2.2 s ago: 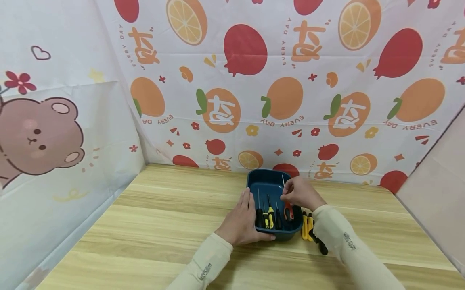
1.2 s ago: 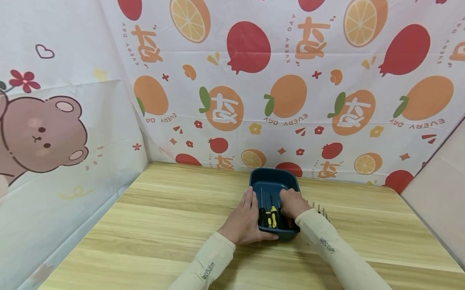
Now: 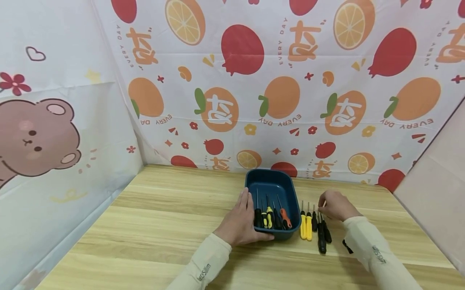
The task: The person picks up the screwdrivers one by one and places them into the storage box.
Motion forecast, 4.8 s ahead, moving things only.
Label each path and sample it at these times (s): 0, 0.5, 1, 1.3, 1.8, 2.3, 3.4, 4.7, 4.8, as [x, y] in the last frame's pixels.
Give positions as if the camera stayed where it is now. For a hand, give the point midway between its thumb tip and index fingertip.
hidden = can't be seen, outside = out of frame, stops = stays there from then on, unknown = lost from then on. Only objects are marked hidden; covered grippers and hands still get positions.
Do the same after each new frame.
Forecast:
medium black screwdriver: [325, 228] [325, 228] [327, 228] [328, 223] [302, 200] [273, 208] [262, 217] stops
right hand: [307, 210] [312, 222] [314, 223] [313, 216] [289, 193] [259, 199] [248, 211] [303, 202] [305, 206]

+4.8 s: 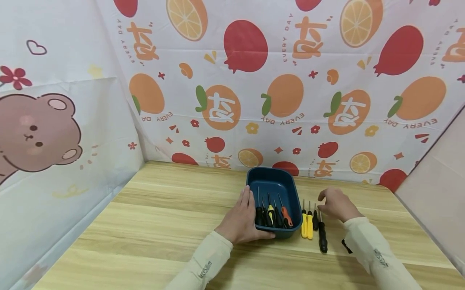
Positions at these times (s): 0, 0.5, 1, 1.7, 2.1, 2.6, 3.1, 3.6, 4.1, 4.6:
large black screwdriver: [323, 232] [323, 232] [327, 231] [312, 207] [295, 202] [279, 210] [275, 214] stops
right hand: [307, 206] [310, 223] [313, 223] [296, 197] [278, 194] [264, 203] [262, 207] [263, 203] [282, 190] [302, 204]

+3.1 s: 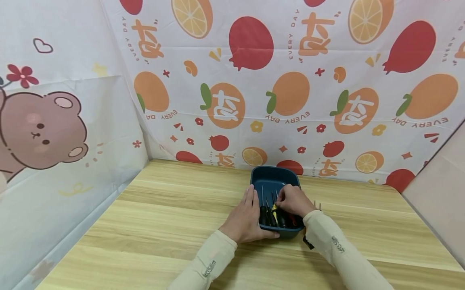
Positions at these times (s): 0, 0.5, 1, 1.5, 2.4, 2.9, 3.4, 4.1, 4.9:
small black screwdriver: [321, 218] [321, 218] [321, 218] [321, 218] [326, 222] [322, 209] [301, 201] hidden hidden
right hand: [266, 206] [268, 203] [287, 189] [307, 204] [312, 216] [306, 202] [285, 195] [274, 209] [274, 212]

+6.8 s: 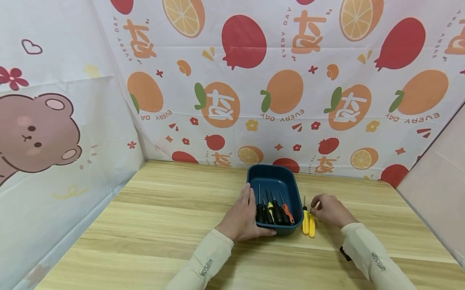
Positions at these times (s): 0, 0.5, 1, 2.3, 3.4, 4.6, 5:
yellow-handled screwdriver: [312, 220] [318, 223] [309, 203] [264, 213] [264, 209] stops
yellow-handled screwdriver: [305, 217] [305, 217] [305, 217] [305, 217] [305, 217] [311, 212] [295, 196]
right hand: [300, 212] [301, 215] [293, 193] [247, 204] [283, 180] [296, 201] [284, 186]

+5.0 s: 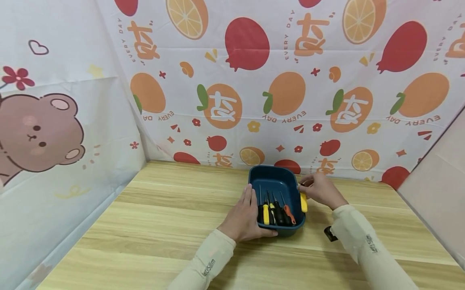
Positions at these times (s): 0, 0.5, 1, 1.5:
yellow-handled screwdriver: [303, 198] [282, 206] [274, 212] [275, 214]
right hand: [286, 188] [265, 197] [256, 203] [255, 205]

